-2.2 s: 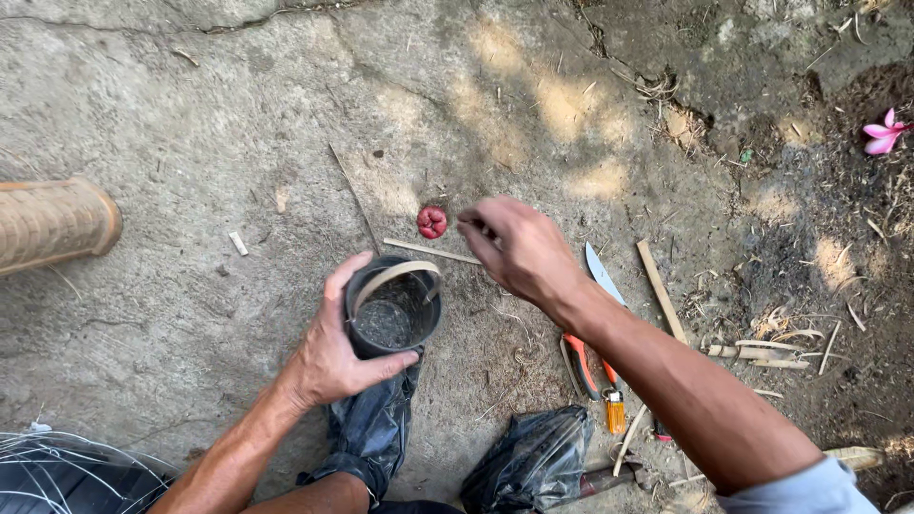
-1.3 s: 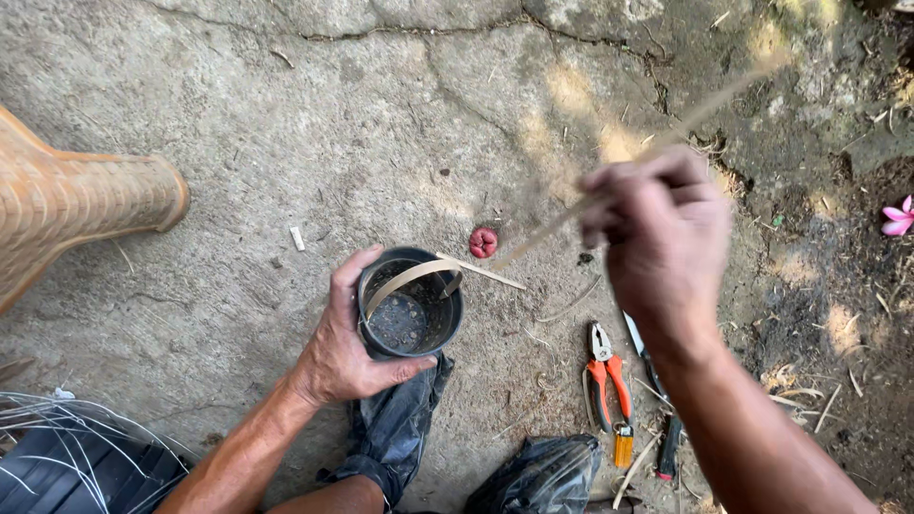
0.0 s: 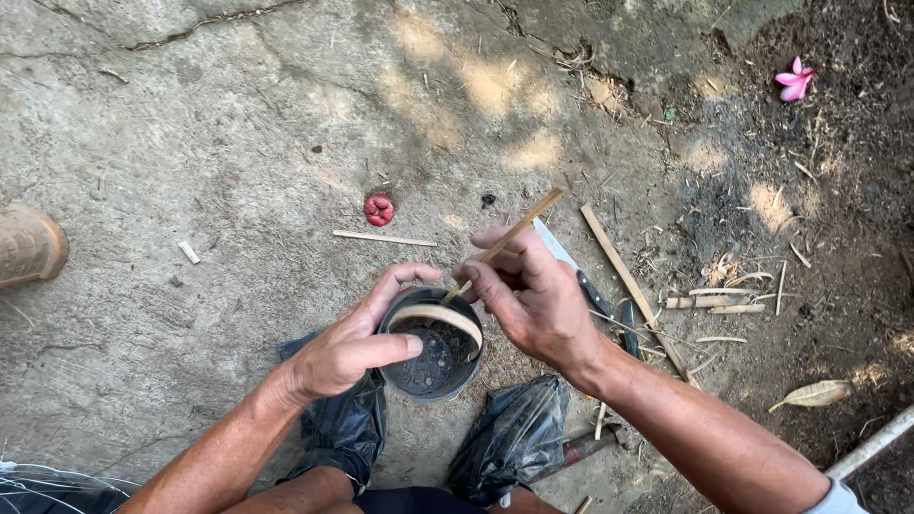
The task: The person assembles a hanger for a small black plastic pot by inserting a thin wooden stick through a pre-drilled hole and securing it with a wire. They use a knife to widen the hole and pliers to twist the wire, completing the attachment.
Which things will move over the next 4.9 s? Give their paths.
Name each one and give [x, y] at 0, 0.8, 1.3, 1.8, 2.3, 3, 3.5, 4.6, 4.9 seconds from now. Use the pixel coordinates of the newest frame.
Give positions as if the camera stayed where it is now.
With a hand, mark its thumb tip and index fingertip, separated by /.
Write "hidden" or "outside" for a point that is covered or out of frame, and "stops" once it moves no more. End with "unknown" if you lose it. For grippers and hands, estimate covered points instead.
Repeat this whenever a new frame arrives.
small black plastic pot with bamboo loop: [430, 344] [408, 329] [436, 238] [421, 231] [397, 228] [442, 226] [457, 229] [444, 236] [414, 225]
long thin bamboo strip: [503, 243] [495, 273] [535, 241] [434, 189] [318, 130] [349, 111] [364, 118] [359, 123] [375, 141]
thin white wire: hidden hidden hidden hidden hidden [482, 267] [481, 255] [469, 262] [462, 264]
left hand: [418, 345]/[445, 272] [410, 313]/[406, 253] [444, 305]/[452, 270] [442, 276]/[444, 255] [396, 262]/[394, 243] [433, 261]/[442, 245] [452, 275]/[459, 249] [444, 282]/[446, 249] [442, 286]/[444, 244]
right hand: [474, 275]/[479, 238] [443, 318]/[451, 308] [461, 251]/[464, 246] [444, 253]/[446, 244] [422, 296]/[434, 277] [503, 288]/[500, 263] [506, 286]/[499, 256] [494, 299]/[483, 268] [476, 296]/[474, 270]

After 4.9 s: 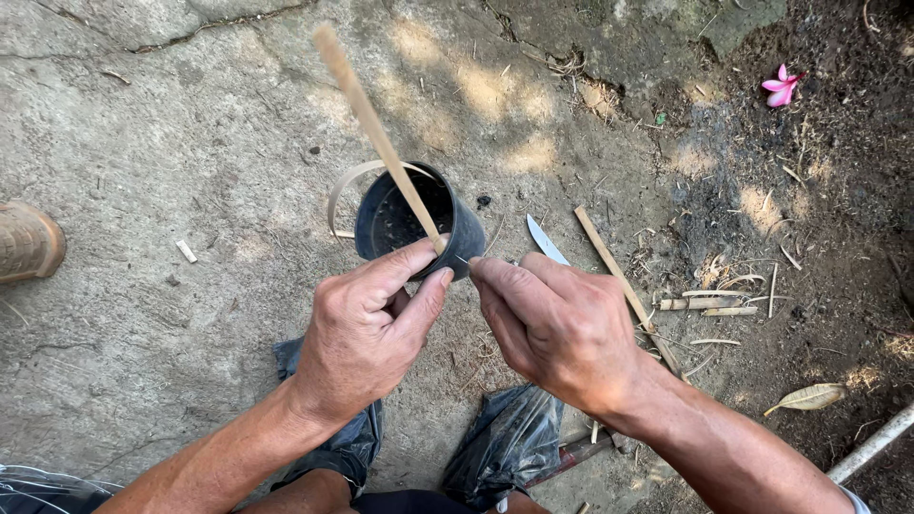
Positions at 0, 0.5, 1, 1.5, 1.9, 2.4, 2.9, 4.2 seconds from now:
small black plastic pot with bamboo loop: [418, 224] [397, 199] [421, 202] [426, 199] [421, 192] [415, 197] [410, 193] [380, 232]
long thin bamboo strip: [381, 143] [468, 240] [561, 343] [577, 359] [587, 374] [571, 373] [566, 402] outside
left hand: [445, 283]/[447, 243] [444, 265]/[450, 231] [429, 289]/[466, 240] [432, 292]/[470, 244] [429, 294]/[468, 242] [434, 297]/[473, 246] [411, 299]/[433, 267] [355, 402]/[381, 354]
right hand: [478, 293]/[477, 267] [472, 271]/[462, 250] [475, 251]/[475, 248] [486, 257]/[478, 237] [487, 250]/[476, 240] [480, 252]/[475, 243] [505, 262]/[497, 240] [418, 345]/[399, 295]

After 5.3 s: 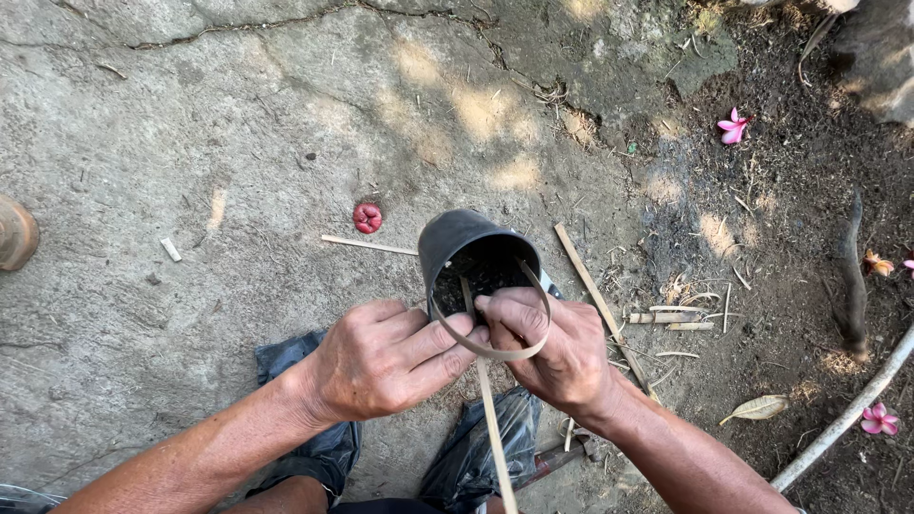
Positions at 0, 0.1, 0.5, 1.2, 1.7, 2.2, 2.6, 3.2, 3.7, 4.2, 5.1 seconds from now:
small black plastic pot with bamboo loop: [477, 267] [476, 268] [469, 274] [471, 275] [469, 280] [486, 285] [493, 267] [488, 281] [476, 285] [477, 293] [477, 296]
long thin bamboo strip: [491, 418] [481, 421] [498, 431] [517, 445] [562, 447] [520, 446] [479, 443] [456, 434] [484, 448] [475, 445] [460, 438]
left hand: [455, 358]/[470, 340] [452, 360]/[468, 346] [448, 372]/[466, 361] [464, 344]/[491, 366] [471, 348]/[504, 369] [478, 328]/[508, 370] [472, 324]/[502, 321] [453, 313]/[469, 307] [465, 325]/[482, 319] [451, 321]/[472, 325] [462, 350]/[464, 328]
right hand: [485, 322]/[486, 300] [485, 325]/[485, 309] [482, 331]/[485, 317] [476, 341]/[482, 310] [479, 336]/[470, 314] [480, 342]/[485, 318] [469, 354]/[470, 302] [550, 307]/[544, 283] [467, 326]/[458, 314] [464, 334]/[459, 317] [470, 336]/[456, 324]

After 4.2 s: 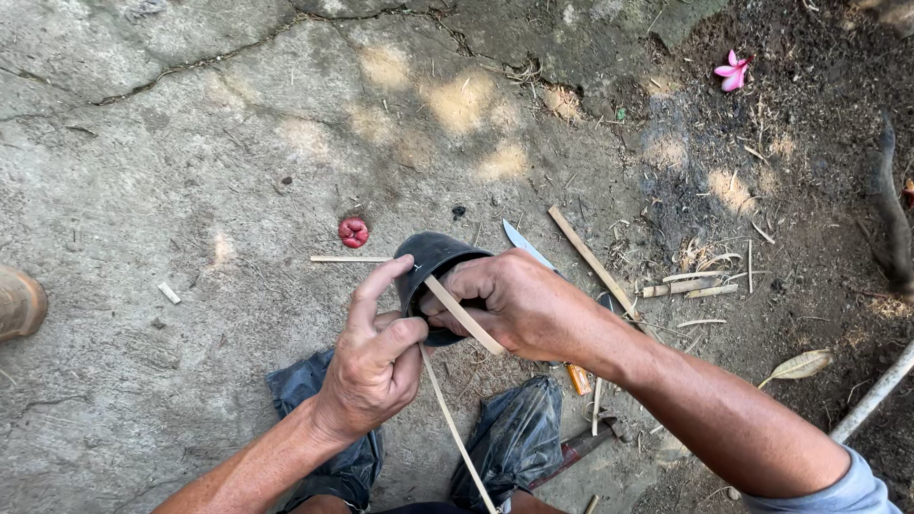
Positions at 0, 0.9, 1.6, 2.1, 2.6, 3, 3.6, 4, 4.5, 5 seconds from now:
small black plastic pot with bamboo loop: [444, 284] [450, 286] [447, 277] [448, 266] [457, 254] [460, 243] [470, 228] [481, 237] [483, 245] [500, 249]
long thin bamboo strip: [456, 433] [446, 427] [387, 383] [367, 354] [370, 326] [367, 321] [381, 326] [374, 330] [380, 334] [426, 331]
thin white wire: hidden hidden hidden [456, 400] [453, 397] [459, 372] [446, 374] [478, 386] [474, 380] [505, 354]
left hand: [423, 315]/[440, 317] [442, 341]/[436, 320] [424, 332]/[408, 311] [415, 316]/[399, 292] [426, 294]/[406, 275] [430, 276]/[413, 262] [435, 257]/[425, 247] [449, 258]/[436, 250] [454, 267]/[443, 257] [467, 289]/[458, 274]
right hand: [435, 326]/[431, 310] [448, 326]/[435, 316] [450, 301]/[438, 286] [444, 281]/[427, 269] [447, 267]/[436, 257] [455, 254]/[443, 244] [464, 235]/[451, 224] [481, 271]/[467, 229] [489, 276]/[475, 244] [502, 287]/[487, 260]

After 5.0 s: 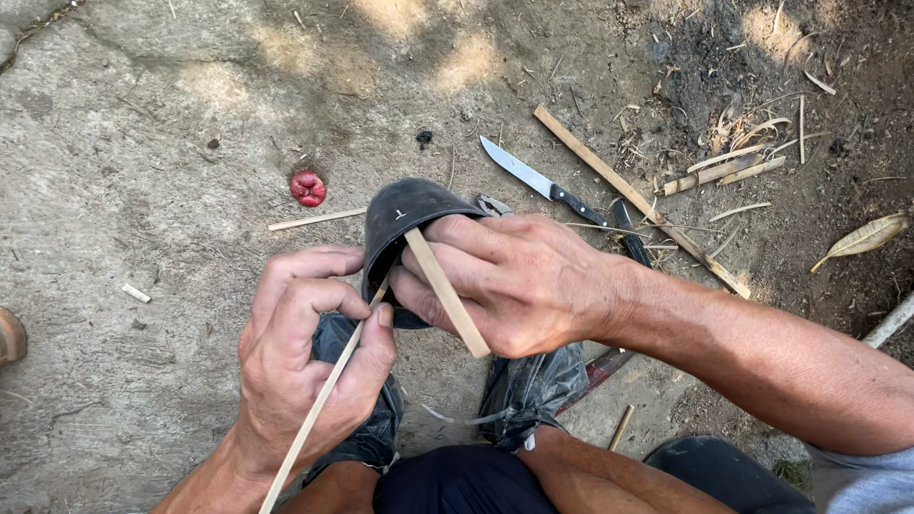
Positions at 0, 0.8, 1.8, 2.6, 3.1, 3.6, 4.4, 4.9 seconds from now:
small black plastic pot with bamboo loop: [421, 246] [419, 257] [441, 265] [450, 264] [458, 276] [460, 286] [467, 297] [467, 305]
long thin bamboo strip: [317, 404] [332, 388] [347, 380] [356, 374] [367, 373] [329, 362] [304, 309] [311, 289]
thin white wire: [443, 417] [442, 416] [464, 400] [434, 426] [434, 421] [430, 415] [412, 392] [402, 386]
left hand: [385, 313]/[358, 302] [373, 321]/[359, 255] [390, 321]/[398, 239] [394, 326]/[407, 244] [401, 333]/[414, 253] [419, 321]/[417, 301] [416, 315]/[431, 298] [414, 325]/[434, 304]
right hand: [437, 303]/[396, 274] [434, 316]/[392, 275] [452, 307]/[416, 277] [457, 297]/[423, 270] [469, 304]/[431, 278] [463, 312]/[437, 282] [465, 319]/[451, 299] [468, 332]/[459, 316]

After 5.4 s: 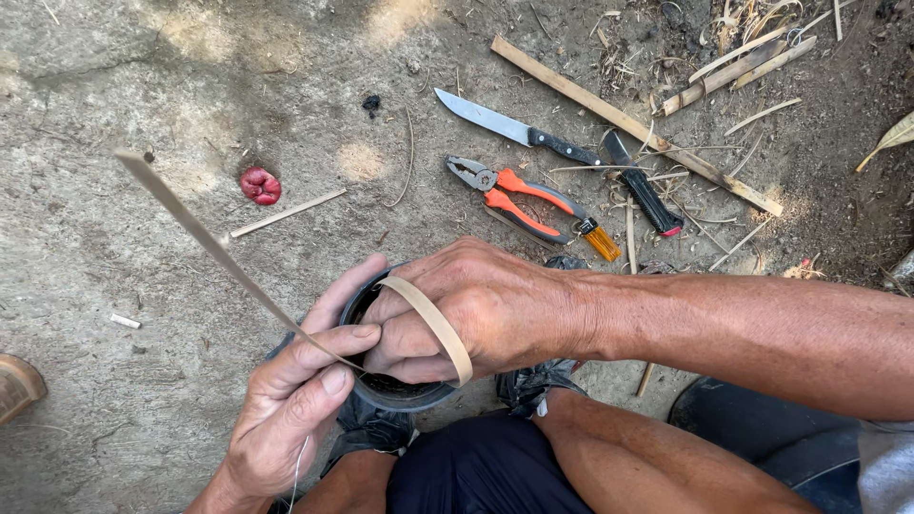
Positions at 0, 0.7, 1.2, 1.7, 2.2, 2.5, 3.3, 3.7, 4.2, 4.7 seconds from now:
small black plastic pot with bamboo loop: [404, 338] [393, 347] [384, 352] [382, 356] [380, 360] [383, 359] [388, 359] [389, 357] [392, 351] [397, 344]
long thin bamboo strip: [240, 273] [201, 436] [237, 461] [238, 463] [225, 468] [227, 466] [180, 465] [163, 454] [207, 383] [268, 365]
thin white wire: [297, 474] [287, 494] [272, 495] [267, 499] [260, 509] [267, 506] [303, 486] [274, 494] [284, 496] [280, 500]
left hand: [333, 377]/[373, 340] [344, 400]/[328, 360] [336, 409]/[303, 366] [334, 412]/[301, 358] [326, 419]/[296, 356] [331, 413]/[299, 364] [333, 411]/[324, 395] [328, 411]/[324, 393] [332, 399]/[330, 383] [346, 391]/[346, 374]
right hand: [399, 378]/[388, 365] [413, 394]/[402, 384] [409, 412]/[422, 388] [407, 415]/[405, 395] [401, 413]/[404, 393] [392, 411]/[393, 390] [404, 407]/[377, 381] [407, 398]/[394, 388] [404, 391]/[368, 375] [412, 383]/[367, 368]

